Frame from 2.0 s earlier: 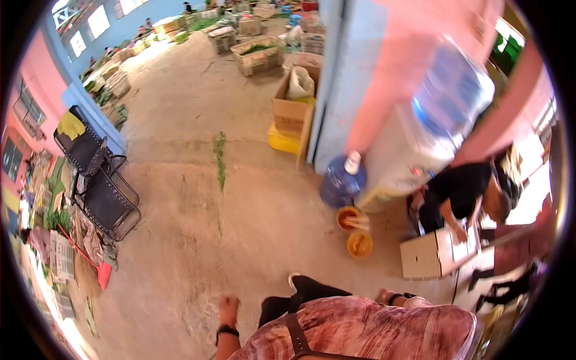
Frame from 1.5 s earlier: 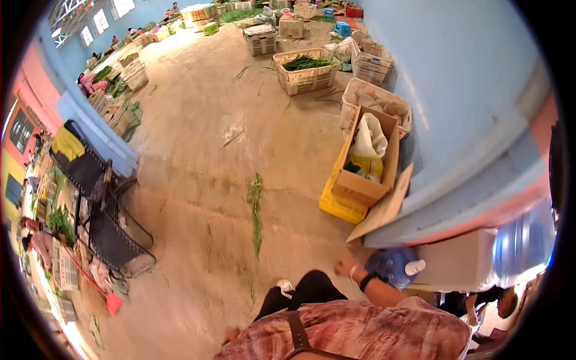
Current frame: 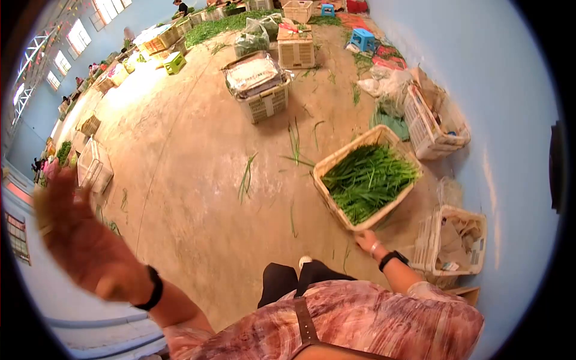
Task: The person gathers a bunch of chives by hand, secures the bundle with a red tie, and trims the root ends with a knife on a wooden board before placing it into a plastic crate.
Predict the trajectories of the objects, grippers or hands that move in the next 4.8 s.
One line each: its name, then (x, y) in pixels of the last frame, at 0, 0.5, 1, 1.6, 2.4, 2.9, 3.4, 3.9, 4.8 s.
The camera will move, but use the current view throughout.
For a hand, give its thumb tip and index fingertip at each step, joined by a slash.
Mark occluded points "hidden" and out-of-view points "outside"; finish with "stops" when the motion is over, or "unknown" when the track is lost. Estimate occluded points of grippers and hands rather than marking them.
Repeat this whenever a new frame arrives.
bunch of green chives: (295, 148) (295, 148) (295, 148) (295, 148) (295, 145) (302, 116) (309, 121) (299, 124) (328, 108)
left hand: (110, 301)/(45, 202) (184, 12)/outside unknown
right hand: (357, 241)/(356, 243) (339, 241)/(342, 240) unknown

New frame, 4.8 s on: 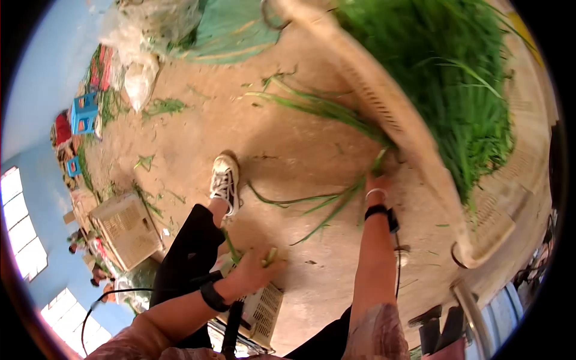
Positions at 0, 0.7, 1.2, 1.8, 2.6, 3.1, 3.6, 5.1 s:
bunch of green chives: (252, 258) (209, 211) (149, 175) hidden hidden (24, 228) hidden (36, 238)
left hand: (284, 261)/(274, 264) (195, 195)/(200, 189) (108, 179)/(116, 183) unknown
right hand: (368, 171)/(383, 177) (284, 110)/(286, 106) (132, 218)/(137, 208) unknown

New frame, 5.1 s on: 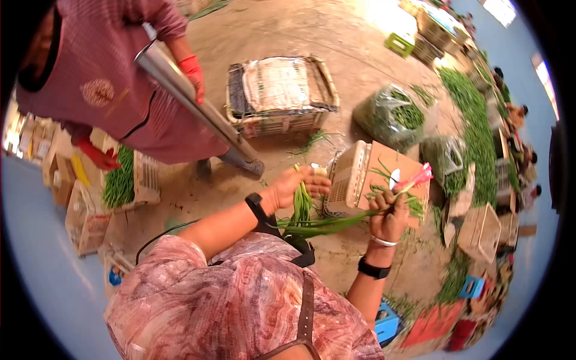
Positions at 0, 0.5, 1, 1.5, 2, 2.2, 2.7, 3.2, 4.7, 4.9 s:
bunch of green chives: (311, 216) (395, 249) (406, 243) (423, 233) (418, 250) (410, 246) (380, 258) (333, 253) (412, 221) (407, 214)
left hand: (313, 168)/(328, 174) (412, 228)/(414, 236) (405, 243)/(409, 240) (420, 232)/(419, 231) (415, 237)/(406, 229) (411, 244)/(405, 235) (385, 253)/(384, 250) (338, 247)/(338, 245) (416, 218)/(413, 217) (412, 214)/(410, 212)
right hand: (402, 194)/(394, 192) (394, 240)/(397, 237) (407, 238)/(407, 237) (422, 235)/(422, 236) (415, 251)/(415, 251) (408, 248)/(408, 247) (372, 248)/(370, 246) (295, 228)/(290, 226) (423, 212)/(423, 202) (420, 205)/(418, 195)

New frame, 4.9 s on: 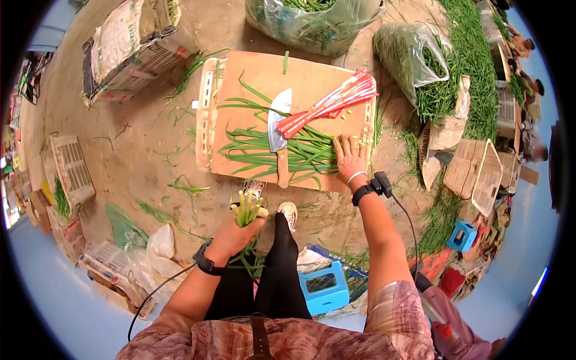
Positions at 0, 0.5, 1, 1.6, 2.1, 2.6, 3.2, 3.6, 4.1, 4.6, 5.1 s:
bunch of green chives: (246, 225) (230, 200) (221, 172) (268, 230) (299, 279) (302, 300) (287, 322) (197, 304) (193, 270) (255, 316) outside
blue plastic stool: (324, 288) (324, 288) (324, 288) (324, 288) (324, 288) (321, 288) (340, 296) (306, 258) (248, 256) (247, 278) (247, 278)
left hand: (262, 223)/(263, 213) (244, 193)/(245, 190) (236, 173)/(240, 166) (294, 223)/(305, 221) (302, 289)/(306, 280) (305, 303)/(300, 296) (293, 323)/(291, 312) (197, 303)/(197, 283) (193, 268)/(197, 255) (255, 322)/(266, 308) outside
right hand: (343, 159)/(339, 139) (340, 166)/(341, 165) (370, 196)/(370, 197) (311, 241)/(312, 234) (324, 273)/(327, 262) (317, 291)/(319, 289) (327, 309)/(332, 309) (284, 262)/(289, 262) (223, 250)/(228, 249) (289, 287)/(282, 279) outside

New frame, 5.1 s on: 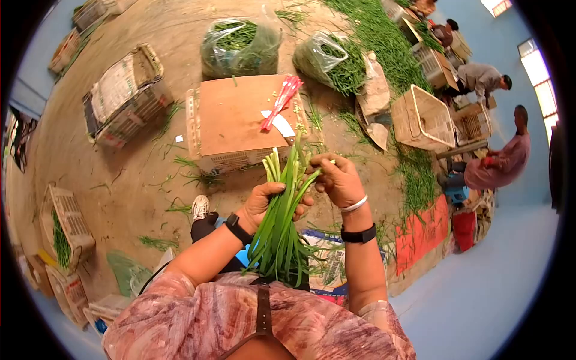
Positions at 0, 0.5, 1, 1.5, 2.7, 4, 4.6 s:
bunch of green chives: (284, 207) (247, 217) (262, 215) (265, 209) (251, 206) (261, 203) (225, 211)
left hand: (279, 183)/(304, 182) (256, 202)/(273, 192) (281, 207)/(284, 195) (269, 184)/(275, 183) (261, 193)/(266, 187) (272, 199)/(273, 189) (239, 205)/(238, 196)
right hand: (321, 160)/(314, 161) (277, 164)/(276, 156) (323, 164)/(328, 156) (319, 174)/(310, 168) (275, 187)/(277, 189) (277, 189)/(279, 184) (225, 183)/(224, 183)

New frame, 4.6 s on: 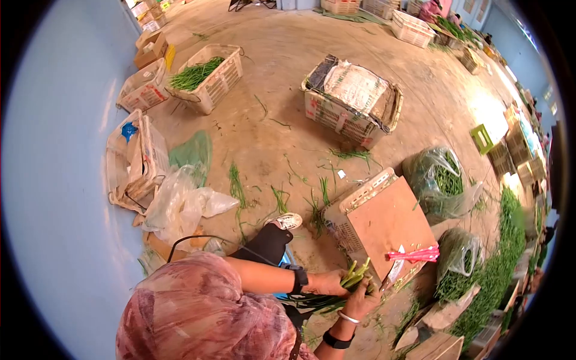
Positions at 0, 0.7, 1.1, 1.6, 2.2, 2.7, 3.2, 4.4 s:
bunch of green chives: (340, 286) (264, 116) (259, 83) (312, 102) (278, 186) (287, 244) (321, 249) (381, 235)
beige plastic crate of chives: (205, 78) (205, 78) (205, 78) (205, 78) (193, 99) (222, 106) (247, 147) (259, 158)
left hand: (352, 297)/(356, 291) (272, 110)/(274, 112) (258, 73)/(261, 75) (214, 95)/(210, 97) (199, 94)/(197, 96) (227, 123)/(224, 124) (248, 196)/(242, 197) (386, 238)/(385, 239)
right hand: (366, 279)/(364, 276) (264, 114)/(281, 104) (266, 98)/(269, 88) (320, 106)/(322, 103) (272, 185)/(278, 184) (283, 244)/(288, 249) (318, 251)/(321, 253) (408, 269)/(406, 270)

